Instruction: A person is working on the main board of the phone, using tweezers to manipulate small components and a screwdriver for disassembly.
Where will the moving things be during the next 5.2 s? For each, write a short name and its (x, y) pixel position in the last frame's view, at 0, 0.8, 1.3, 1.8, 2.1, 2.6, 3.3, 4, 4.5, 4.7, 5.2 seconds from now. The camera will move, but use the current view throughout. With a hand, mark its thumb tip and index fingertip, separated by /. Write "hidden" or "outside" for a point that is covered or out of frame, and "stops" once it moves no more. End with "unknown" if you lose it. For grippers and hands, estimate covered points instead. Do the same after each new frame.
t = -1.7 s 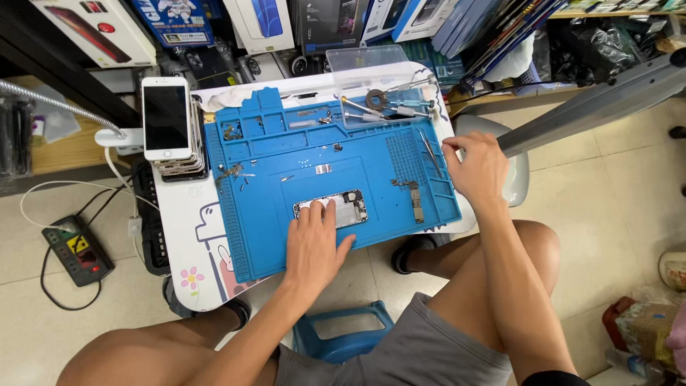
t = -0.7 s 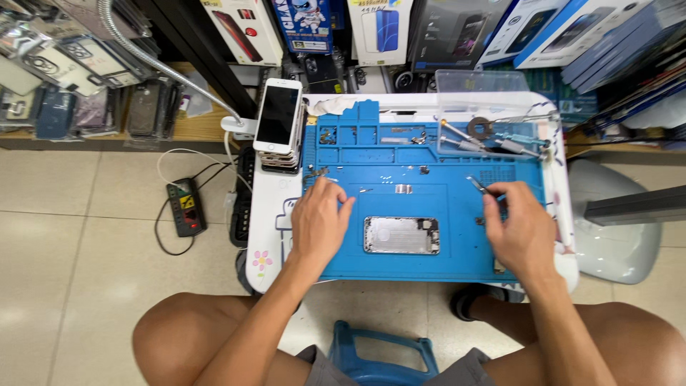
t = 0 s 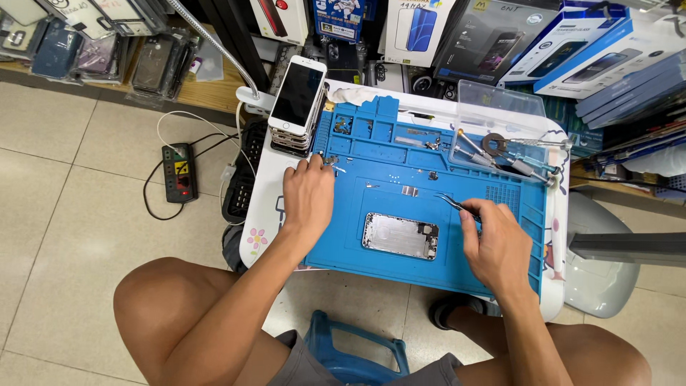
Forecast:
curved metal tweezers: (463, 208) (435, 250) (418, 247) (426, 244) (428, 242) (437, 241) (436, 239) (443, 233) (409, 246) (402, 251) (396, 253)
left hand: (328, 180)/(325, 179) (409, 228)/(418, 233) (404, 226)/(412, 232) (407, 227)/(411, 228) (406, 227)/(410, 229) (410, 224)/(413, 224) (419, 220)/(421, 219) (409, 232)/(413, 208) (377, 251)/(397, 211) stops
right hand: (464, 212)/(466, 208) (415, 243)/(416, 229) (420, 239)/(411, 226) (419, 236)/(414, 226) (416, 236)/(413, 224) (421, 230)/(421, 225) (427, 223)/(423, 219) (428, 228)/(424, 225) (408, 250)/(407, 249) (403, 254)/(403, 254) (407, 252)/(404, 254)

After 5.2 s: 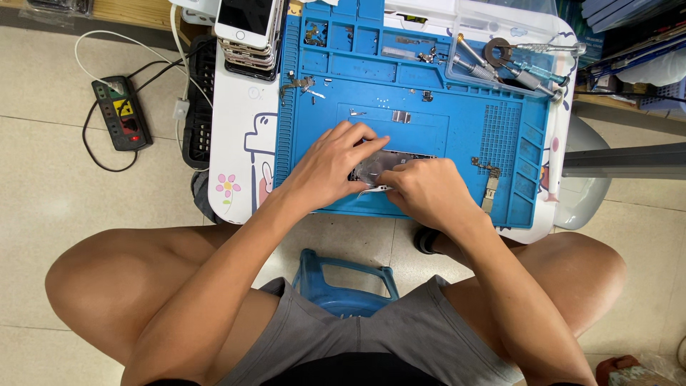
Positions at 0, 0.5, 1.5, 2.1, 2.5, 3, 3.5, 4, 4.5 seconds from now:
curved metal tweezers: (385, 189) (385, 197) (390, 189) (381, 196) (391, 186) (414, 138) (352, 90) (341, 103) (373, 123)
left hand: (362, 188)/(383, 146) (364, 191)/(384, 147) (363, 190)/(380, 148) (364, 189)/(381, 146) (365, 188)/(376, 146) (363, 186)/(372, 151) (368, 181)/(365, 161) (365, 173)/(369, 154) (367, 182)/(370, 153)
right hand: (397, 186)/(394, 190) (390, 195)/(390, 195) (393, 193)/(382, 183) (382, 195)/(390, 193) (385, 194)/(388, 179) (408, 137)/(401, 135) (354, 91)/(350, 87) (333, 107)/(333, 100) (367, 126)/(363, 121)

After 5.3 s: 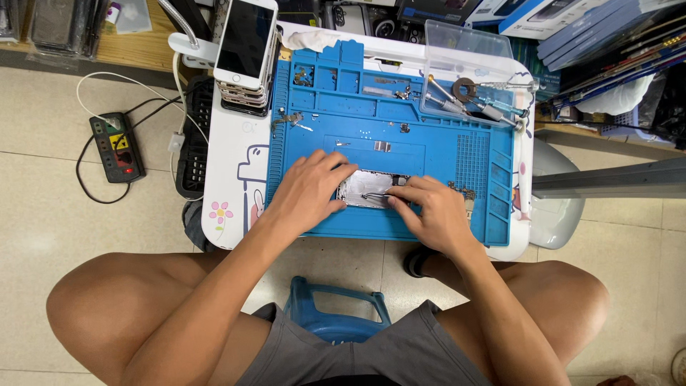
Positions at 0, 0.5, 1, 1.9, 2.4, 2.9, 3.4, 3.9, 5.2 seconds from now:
curved metal tweezers: (390, 196) (388, 203) (387, 203) (381, 204) stops
right hand: (391, 195)/(388, 194) (391, 207)/(390, 206) (393, 206)/(389, 202) (386, 203)/(382, 204) (385, 207)/(382, 206) (384, 204)/(382, 205) stops

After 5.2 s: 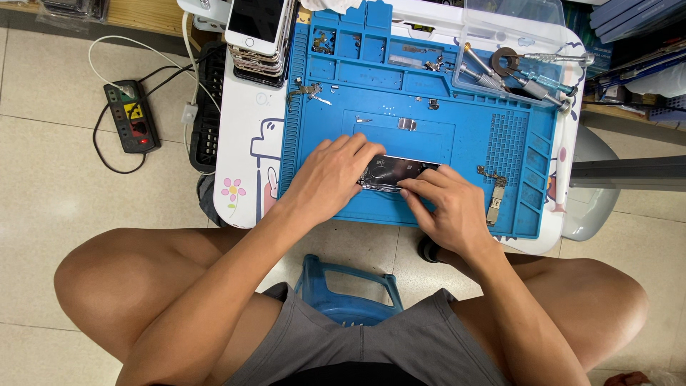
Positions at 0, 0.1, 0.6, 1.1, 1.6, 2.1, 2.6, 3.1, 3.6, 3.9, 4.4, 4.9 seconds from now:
curved metal tweezers: (400, 189) (399, 189) (403, 187) (402, 188) (402, 188) (401, 188) (401, 188) (400, 189) (403, 189) (402, 189) (407, 187) (429, 167)
right hand: (404, 186)/(401, 189) (404, 187)/(401, 190) (407, 185)/(405, 186) (407, 185)/(405, 188) (406, 187)/(404, 190) (406, 187)/(404, 188) (406, 187)/(404, 189) (406, 189)/(404, 189) (408, 189)/(406, 191) (409, 189)/(406, 191) (410, 186)/(407, 187) (432, 166)/(427, 167)

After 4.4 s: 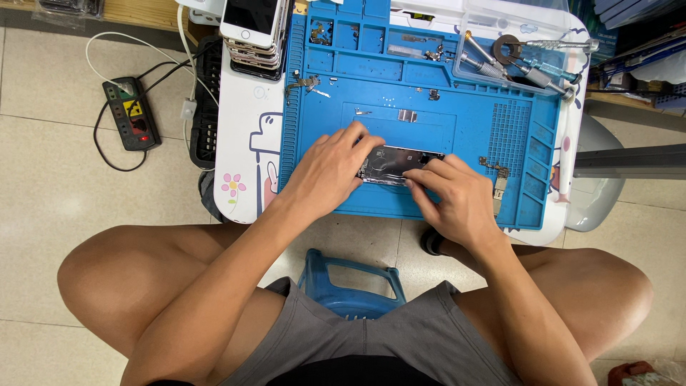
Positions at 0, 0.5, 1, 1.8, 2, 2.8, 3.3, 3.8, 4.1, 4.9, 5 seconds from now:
curved metal tweezers: (406, 179) (429, 158) (438, 144) (355, 91) (355, 89) (417, 103) (496, 132) (505, 140) (467, 149) (402, 169) (398, 170)
left hand: (353, 182)/(377, 146) (355, 180)/(372, 151) (358, 176)/(374, 150) (339, 193)/(332, 148) (336, 182)/(328, 155) (355, 173)/(351, 169) (359, 179)/(360, 132) (361, 181)/(375, 136) (361, 181)/(377, 136) (370, 161)/(381, 143) (370, 159)/(380, 140)
right hand: (410, 178)/(407, 179) (432, 157)/(427, 158) (441, 148)/(429, 148) (356, 92)/(354, 89) (355, 90)/(352, 90) (414, 103)/(403, 98) (495, 135)/(483, 128) (505, 141)/(493, 134) (464, 150)/(457, 145) (409, 169)/(401, 168) (403, 171)/(398, 171)

